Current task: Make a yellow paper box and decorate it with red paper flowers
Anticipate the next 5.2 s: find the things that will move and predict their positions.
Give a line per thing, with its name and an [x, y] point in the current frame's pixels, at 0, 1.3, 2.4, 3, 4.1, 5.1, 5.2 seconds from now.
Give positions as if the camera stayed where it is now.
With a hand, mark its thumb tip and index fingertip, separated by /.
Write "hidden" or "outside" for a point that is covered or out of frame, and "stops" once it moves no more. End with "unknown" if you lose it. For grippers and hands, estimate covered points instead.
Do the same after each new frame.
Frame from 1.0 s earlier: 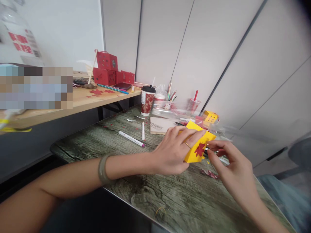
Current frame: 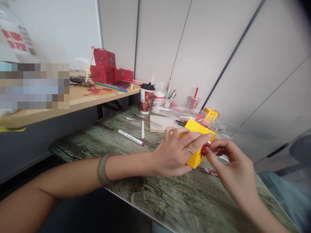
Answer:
yellow paper box: [197, 151] [197, 147] [201, 151] [203, 154] [204, 157] [191, 148] [189, 152]
red paper flower: [204, 150] [204, 146] [210, 150] [212, 154] [211, 158] [190, 157] [186, 155]
left hand: [193, 160]/[209, 136] [196, 159]/[208, 129] [202, 166]/[215, 126] [201, 162]/[222, 130] [198, 169]/[220, 133] [179, 148]/[213, 149] [183, 148]/[209, 144]
right hand: [206, 150]/[210, 149] [206, 156]/[204, 153] [216, 162]/[213, 158] [219, 163]/[217, 161] [222, 161]/[221, 160] [197, 160]/[198, 136] [193, 161]/[193, 141]

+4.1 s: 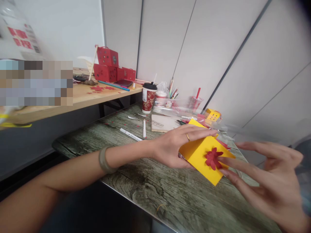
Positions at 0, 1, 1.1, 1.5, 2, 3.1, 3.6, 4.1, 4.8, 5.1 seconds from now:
yellow paper box: [207, 157] [192, 148] [191, 152] [184, 151] [187, 153] [186, 153] [186, 153] [184, 152] [194, 143] [183, 127]
red paper flower: [213, 159] [191, 157] [188, 155] [181, 158] [183, 159] [183, 159] [183, 159] [181, 157] [193, 145] [182, 127]
left hand: [201, 169]/[224, 134] [181, 148]/[215, 150] [184, 148]/[211, 145] [177, 146]/[194, 151] [183, 163]/[196, 149] [183, 161]/[194, 150] [184, 160]/[194, 150] [191, 152]/[197, 141] [184, 152]/[199, 124] [179, 134]/[183, 115]
right hand: [225, 162]/[224, 160] [198, 160]/[200, 136] [194, 162]/[194, 141] [193, 167]/[200, 137] [189, 169]/[193, 139] [189, 169]/[192, 140] [189, 169]/[192, 140] [190, 163]/[194, 141] [199, 152]/[205, 137] [196, 154]/[203, 139]

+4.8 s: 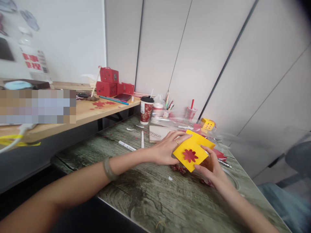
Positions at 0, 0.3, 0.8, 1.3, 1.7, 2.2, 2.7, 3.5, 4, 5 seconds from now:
yellow paper box: [190, 153] [179, 138] [175, 132] [182, 151] [182, 151] [181, 155] [178, 163] stops
red paper flower: [190, 155] [178, 138] [175, 131] [180, 156] [180, 156] [186, 167] stops
left hand: [181, 163]/[193, 135] [176, 145]/[178, 126] [174, 144]/[170, 122] [163, 148]/[172, 134] [163, 136]/[164, 133] [168, 157]/[167, 154] [161, 136]/[165, 139] [126, 125]/[128, 127] [132, 144]/[134, 144] unknown
right hand: [195, 162]/[200, 147] [193, 164]/[198, 148] [187, 172]/[185, 159] [188, 168]/[190, 156] [188, 168]/[191, 155] [184, 169]/[187, 153] [196, 163]/[195, 152] [202, 162]/[198, 157] [202, 162]/[198, 157] [194, 167]/[192, 164]

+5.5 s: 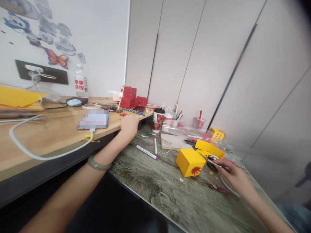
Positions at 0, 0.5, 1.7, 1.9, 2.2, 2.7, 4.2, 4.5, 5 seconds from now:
red paper flower: hidden [188, 139] [203, 166] [201, 163] [195, 156] [195, 157] [195, 161] [196, 160] [190, 145]
thin white tape roll: [231, 184] hidden [222, 164] [222, 164] [238, 165] [225, 166] [224, 169] [232, 180] [250, 174]
left hand: [141, 121]/[137, 117] [183, 139]/[185, 136] [206, 163]/[205, 161] [204, 160]/[202, 159] [196, 153]/[197, 153] [196, 155]/[198, 154] [197, 162]/[198, 164] [199, 161]/[199, 163] [190, 147]/[193, 146]

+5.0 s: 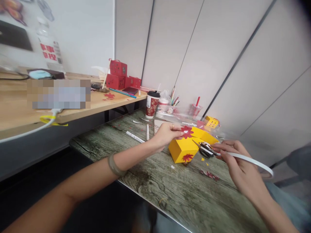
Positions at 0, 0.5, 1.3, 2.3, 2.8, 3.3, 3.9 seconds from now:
red paper flower: [187, 132] [185, 136] [197, 153] [198, 155] stops
thin white tape roll: [249, 164] [216, 171] [214, 174] stops
left hand: [185, 134]/[189, 133] [184, 133]/[186, 131] [193, 150]/[192, 143] [196, 151]/[199, 152] [199, 155]/[202, 154] [197, 155]/[198, 156] [197, 152]/[199, 154]
right hand: [221, 152]/[212, 147] [212, 162]/[219, 172] [198, 155]/[196, 159] [198, 156]/[197, 162] [201, 155]/[198, 158] [199, 160]/[197, 160] [197, 158]/[196, 160]

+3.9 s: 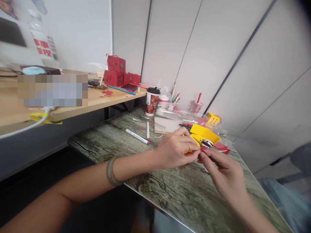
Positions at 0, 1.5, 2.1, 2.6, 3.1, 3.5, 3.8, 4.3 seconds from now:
yellow paper box: [189, 149] [187, 149] [194, 153] [194, 153] stops
red paper flower: hidden [182, 152] [178, 154] [179, 154] [178, 154] [179, 154] [178, 155] [173, 150]
red paper flower: [202, 152] [217, 139] [204, 149] [202, 150] [201, 150] [201, 150] [201, 152] [197, 152]
left hand: [199, 150]/[201, 152] [180, 141]/[193, 130] [176, 146]/[200, 133] [175, 145]/[201, 133] [176, 145]/[202, 133] [178, 146]/[204, 133] [178, 146]/[203, 134] [175, 141]/[196, 136]
right hand: [199, 155]/[198, 158] [221, 147]/[220, 142] [212, 160]/[208, 151] [209, 160]/[205, 152] [206, 161]/[203, 151] [205, 163]/[202, 152] [205, 164]/[201, 154] unknown

